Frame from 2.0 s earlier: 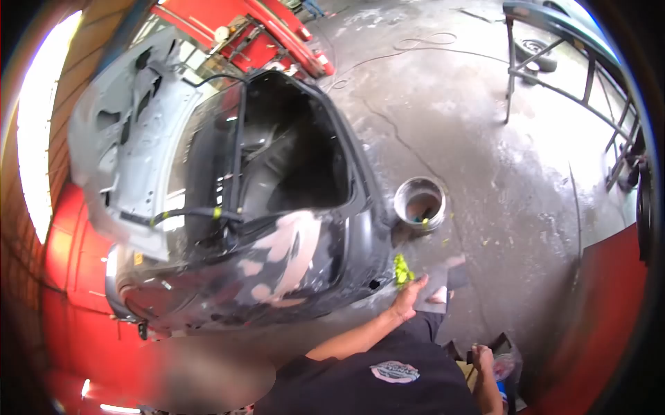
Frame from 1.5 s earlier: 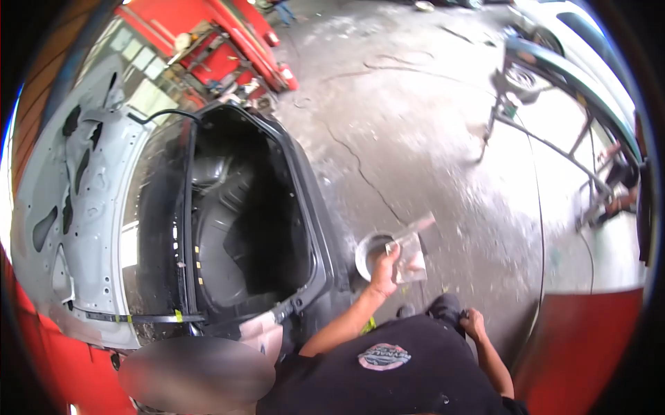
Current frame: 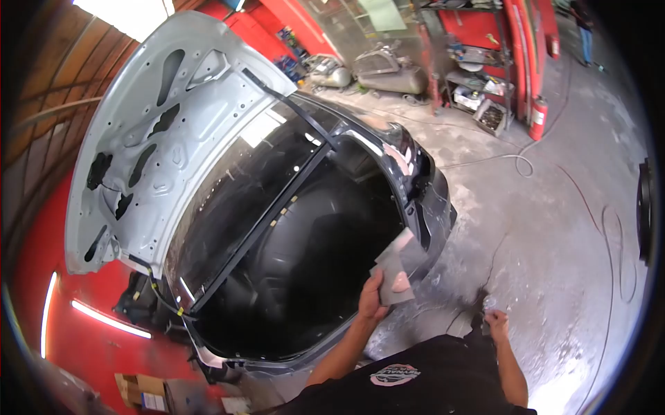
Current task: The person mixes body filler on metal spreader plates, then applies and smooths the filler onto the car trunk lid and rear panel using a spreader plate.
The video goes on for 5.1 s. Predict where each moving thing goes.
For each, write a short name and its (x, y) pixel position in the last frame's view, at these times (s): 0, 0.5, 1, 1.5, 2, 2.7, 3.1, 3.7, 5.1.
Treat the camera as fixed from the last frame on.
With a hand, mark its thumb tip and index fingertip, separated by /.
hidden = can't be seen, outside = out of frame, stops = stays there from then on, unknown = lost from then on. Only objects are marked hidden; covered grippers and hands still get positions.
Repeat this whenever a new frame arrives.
metal spreader plates with pink filler: (396, 268) (362, 240) (345, 222) (377, 203) (388, 203) (406, 337) outside outside (180, 373)
small black rubber spreader: (486, 323) hidden hidden hidden hidden (420, 207) (428, 352) outside (169, 364)
left hand: (377, 270)/(389, 265) (349, 248)/(354, 241) (336, 233)/(337, 229) (380, 209)/(382, 207) (393, 206)/(387, 209) (415, 357)/(408, 352) outside outside (175, 377)/(179, 373)
right hand: (488, 318)/(487, 314) (400, 107)/(403, 114) (301, 56)/(282, 47) (253, 45)/(234, 39) (256, 52)/(239, 44) (412, 226)/(406, 240) (425, 352)/(410, 369) outside (169, 364)/(169, 361)

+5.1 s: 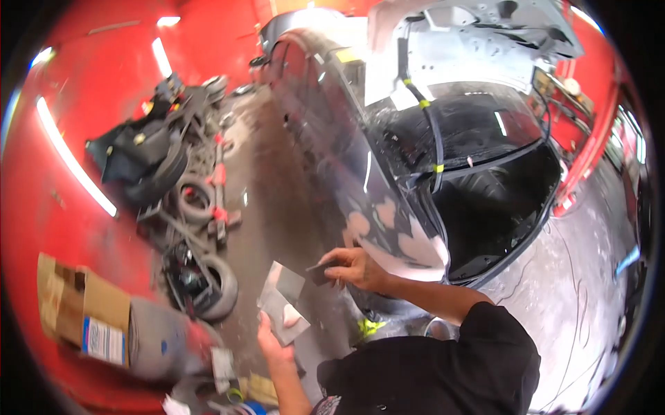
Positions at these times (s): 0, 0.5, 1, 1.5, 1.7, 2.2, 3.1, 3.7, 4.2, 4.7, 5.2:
metal spreader plates with pink filler: (282, 302) (261, 208) (267, 172) (288, 139) (302, 118) (313, 99) (308, 97) (321, 95) (330, 105) (324, 91) (319, 95)
small black rubber spreader: (320, 273) (337, 157) (372, 41) (381, 63) (363, 74) (302, 101) (298, 102) (333, 107) (379, 56) (381, 24) (387, 20)
left hand: (260, 312)/(269, 302) (241, 204)/(257, 205) (249, 168)/(262, 169) (271, 135)/(283, 137) (283, 112)/(298, 112) (302, 89)/(313, 93) (303, 88)/(312, 93) (308, 88)/(320, 90) (316, 98)/(326, 100) (311, 83)/(321, 85) (305, 87)/(316, 90)
right hand: (328, 273)/(320, 267) (338, 160)/(354, 124) (371, 34)/(402, 18) (379, 53)/(382, 27) (367, 78)/(365, 59) (303, 112)/(298, 100) (296, 112)/(293, 101) (333, 109)/(336, 104) (374, 62)/(383, 56) (380, 29)/(382, 21) (392, 33)/(383, 18)

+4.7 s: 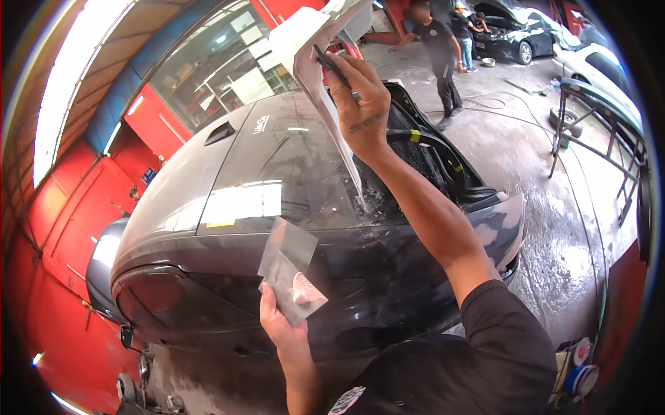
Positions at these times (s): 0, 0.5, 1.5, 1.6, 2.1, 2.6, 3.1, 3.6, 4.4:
metal spreader plates with pink filler: (290, 270) (291, 281) (279, 261) (276, 255) (285, 232) (288, 229) (300, 258) (296, 271) (291, 252)
small black rubber spreader: (330, 65) (304, 66) (332, 88) (334, 111) (321, 251) (377, 160) (328, 75) (300, 79) (332, 92)
left hand: (262, 286)/(274, 271) (265, 299)/(275, 283) (250, 281)/(260, 263) (247, 274)/(258, 255) (263, 252)/(274, 235) (260, 253)/(269, 238) (277, 284)/(284, 268) (275, 297)/(278, 279) (269, 281)/(273, 264)
right hand: (334, 76)/(331, 58) (321, 83)/(308, 62) (356, 103)/(331, 88) (363, 121)/(336, 105) (358, 264)/(327, 261) (394, 169)/(376, 160) (353, 80)/(336, 69) (330, 80)/(309, 72) (359, 100)/(340, 89)

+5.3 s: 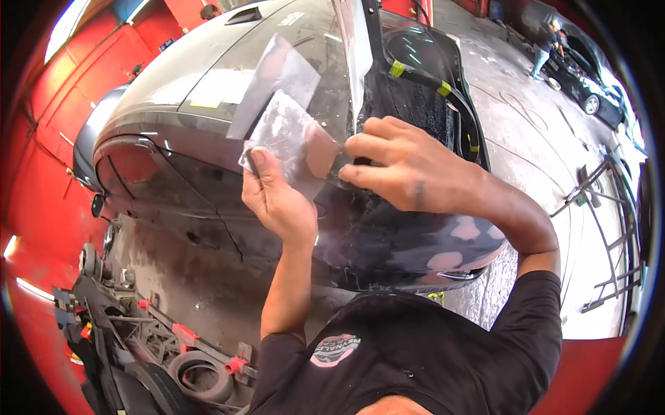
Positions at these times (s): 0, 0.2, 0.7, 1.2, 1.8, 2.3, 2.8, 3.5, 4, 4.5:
metal spreader plates with pink filler: (285, 116) (252, 119) (271, 124) (266, 99) (250, 109) (213, 108) (236, 121) (220, 137) (219, 146) (217, 154)
small black rubber spreader: (344, 166) (381, 125) (425, 7) (315, 113) (291, 137) (375, 82) outside outside outside outside
left hand: (250, 153)/(265, 132) (216, 153)/(228, 134) (227, 148)/(248, 133) (216, 125)/(243, 102) (207, 130)/(235, 113) (172, 127)/(196, 111) (194, 137)/(216, 125) (184, 154)/(203, 139) (181, 163)/(201, 148) (179, 170)/(199, 154)
right hand: (378, 183)/(354, 172) (403, 135)/(384, 122) (424, 22)/(419, 8) (350, 124)/(321, 98) (337, 151)/(300, 139) (391, 103)/(373, 74) outside outside outside outside

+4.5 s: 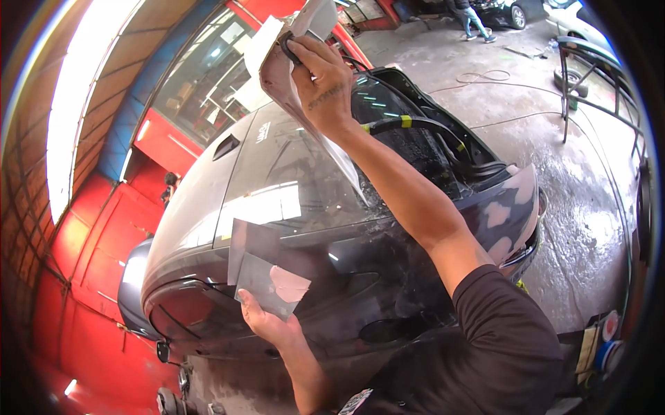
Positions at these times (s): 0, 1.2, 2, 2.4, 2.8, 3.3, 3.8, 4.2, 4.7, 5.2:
metal spreader plates with pink filler: (263, 270) (268, 268) (262, 275) (262, 274) (263, 274) (265, 275) (270, 275) (273, 271) (283, 258) (311, 227)
small black rubber spreader: (290, 49) (310, 44) (282, 58) (274, 71) (272, 82) (275, 90) (290, 107) (303, 120) (321, 143) (359, 203)
left hand: (237, 293)/(248, 276) (241, 291)/(252, 275) (239, 297)/(249, 282) (240, 296)/(249, 280) (241, 295)/(250, 280) (243, 298)/(251, 281) (247, 298)/(255, 283) (251, 295)/(257, 280) (259, 284)/(266, 267) (288, 260)/(291, 238)
right hand: (301, 64)/(291, 46) (319, 57)/(313, 39) (295, 75)/(286, 54) (292, 86)/(277, 66) (293, 93)/(271, 76) (299, 101)/(276, 88) (318, 113)/(292, 106) (331, 123)/(305, 116) (348, 146)/(325, 139) (386, 201)/(359, 191)

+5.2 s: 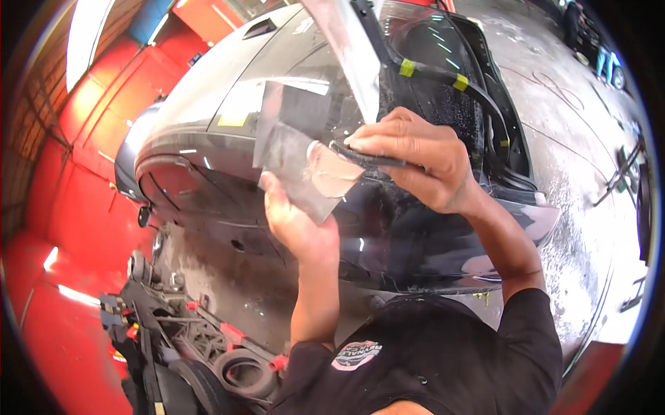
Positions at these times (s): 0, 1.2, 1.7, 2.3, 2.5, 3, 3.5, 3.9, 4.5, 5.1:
metal spreader plates with pink filler: (302, 149) (260, 156) (246, 181) (245, 174) (240, 178) (239, 178) (240, 178) (241, 182) (250, 176) (279, 145)
small black rubber spreader: (359, 155) (419, 51) outside outside outside outside outside outside (332, 31) (309, 162)
left hand: (263, 178)/(277, 154) (220, 192)/(238, 168) (211, 209)/(225, 186) (211, 198)/(228, 179) (206, 204)/(222, 185) (207, 203)/(223, 184) (208, 203)/(223, 183) (210, 206)/(224, 188) (215, 203)/(231, 182) (240, 179)/(259, 159)
right hand: (392, 166)/(363, 142) (426, 67)/(410, 37) outside outside outside outside outside (325, 9)/outside (365, 47)/(337, 29) (345, 171)/(318, 159)

